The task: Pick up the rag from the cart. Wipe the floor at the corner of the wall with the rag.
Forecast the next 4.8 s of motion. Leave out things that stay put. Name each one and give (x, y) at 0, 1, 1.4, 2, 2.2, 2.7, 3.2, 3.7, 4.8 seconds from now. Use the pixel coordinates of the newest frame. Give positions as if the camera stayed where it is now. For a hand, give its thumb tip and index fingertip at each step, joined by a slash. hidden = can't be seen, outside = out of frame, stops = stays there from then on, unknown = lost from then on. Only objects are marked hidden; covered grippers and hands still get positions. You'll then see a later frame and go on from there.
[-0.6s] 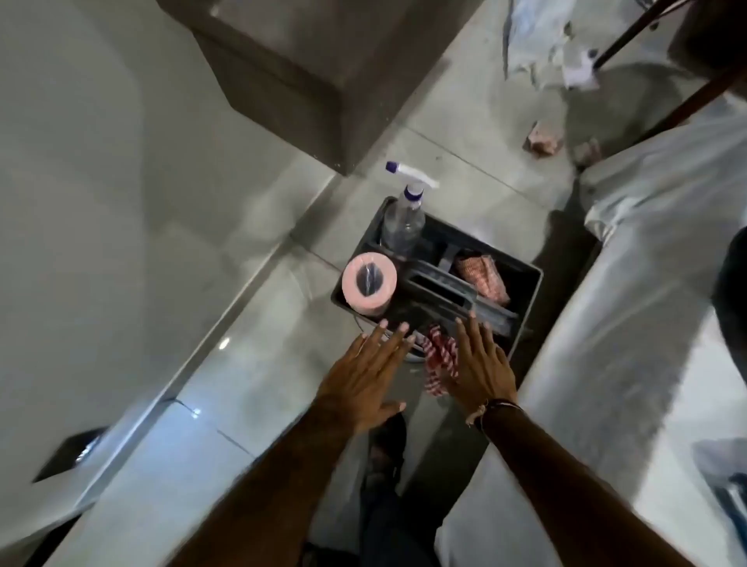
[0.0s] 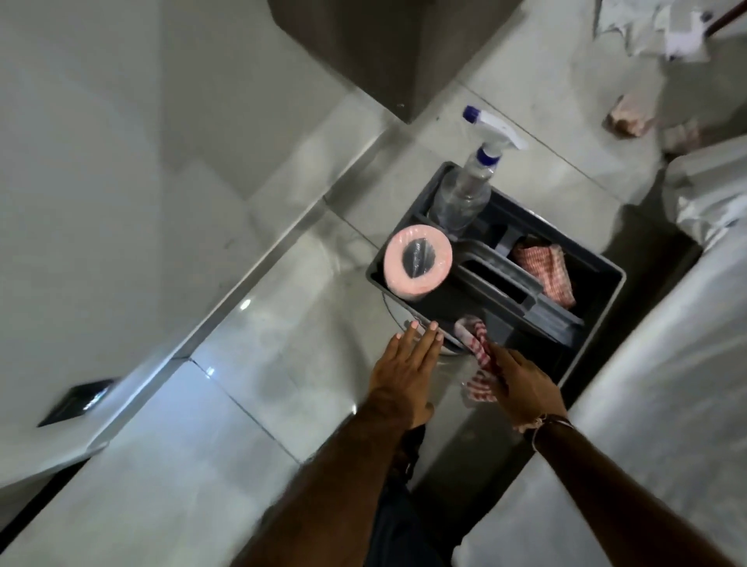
red and white striped rag: (480, 357) (119, 511) (145, 449) (116, 439) (125, 429) (177, 373) (208, 361) (186, 367) (163, 380)
left hand: (430, 403)/(435, 331) outside (181, 522)/(131, 526) (221, 469)/(182, 471) (216, 468)/(184, 470) (218, 466)/(185, 470) (224, 464)/(186, 469) (227, 465)/(183, 471) (223, 470)/(182, 471)
right hand: (483, 376)/(490, 345) (138, 510)/(105, 491) (155, 450)/(142, 448) (147, 427)/(139, 427) (161, 417)/(158, 413) (197, 363)/(185, 361) (214, 369)/(204, 351) (191, 389)/(185, 366) (175, 375)/(166, 377)

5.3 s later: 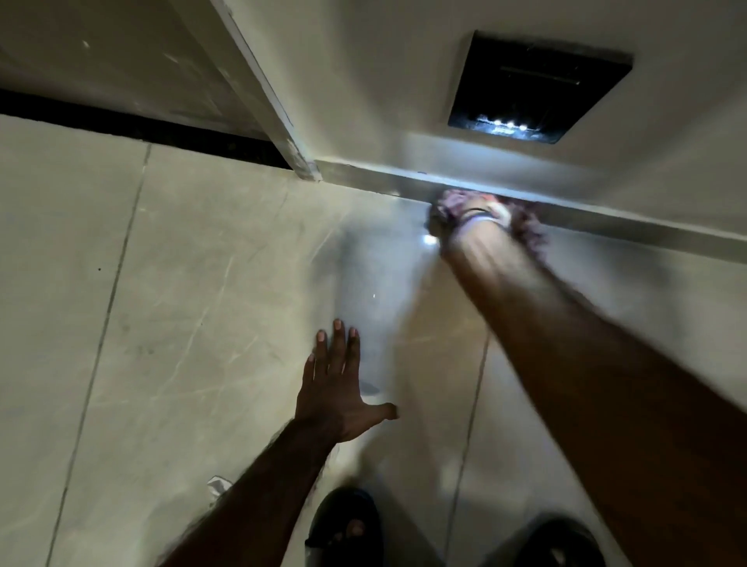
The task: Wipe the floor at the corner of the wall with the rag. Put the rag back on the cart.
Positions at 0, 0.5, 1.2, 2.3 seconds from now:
red and white striped rag: (424, 220) (355, 226) outside hidden
left hand: (402, 405)/(350, 325) (368, 387)/(342, 311) outside unknown

